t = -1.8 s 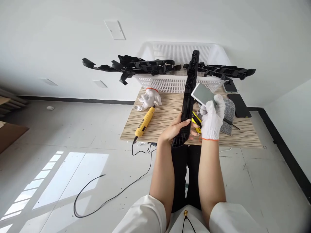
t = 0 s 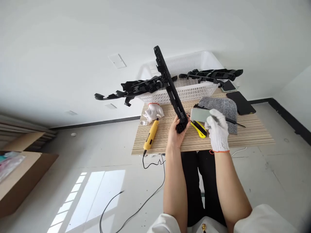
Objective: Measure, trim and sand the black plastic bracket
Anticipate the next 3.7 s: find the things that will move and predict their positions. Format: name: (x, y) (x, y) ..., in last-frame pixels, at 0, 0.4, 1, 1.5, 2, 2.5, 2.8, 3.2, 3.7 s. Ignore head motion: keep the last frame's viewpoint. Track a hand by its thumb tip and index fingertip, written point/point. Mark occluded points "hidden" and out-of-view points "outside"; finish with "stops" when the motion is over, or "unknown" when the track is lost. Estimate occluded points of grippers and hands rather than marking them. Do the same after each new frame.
long black plastic bracket: (171, 89) (171, 91) (187, 91) (183, 97) (185, 91) (185, 95) (185, 94) (185, 95) (183, 90)
grey-green and white sanding block: (200, 115) (199, 116) (204, 108) (202, 115) (199, 115) (192, 116) (199, 114) (211, 113) (203, 109)
left hand: (180, 119)/(182, 110) (182, 123)/(181, 112) (188, 120)/(189, 117) (192, 122)/(189, 119) (190, 124)/(188, 120) (191, 125)/(189, 120) (192, 125)/(189, 120) (192, 124)/(189, 120) (189, 123)/(189, 116)
right hand: (207, 118)/(210, 113) (208, 118)/(210, 111) (199, 118)/(201, 109) (203, 120)/(205, 113) (207, 119)/(211, 118) (203, 119)/(206, 116) (202, 122)/(208, 113) (200, 119)/(202, 118) (196, 119)/(195, 120)

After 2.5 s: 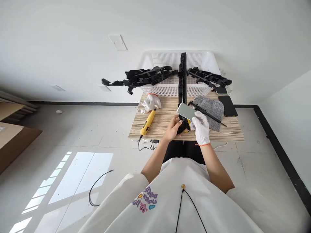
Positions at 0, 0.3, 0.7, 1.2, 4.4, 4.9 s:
grey-green and white sanding block: (186, 111) (192, 110) (201, 111) (196, 107) (190, 112) (192, 110)
right hand: (194, 116)/(197, 113) (193, 118)/(200, 111) (192, 115)/(194, 114) (188, 115)/(188, 115) (185, 117)/(183, 117) (187, 115)/(186, 116)

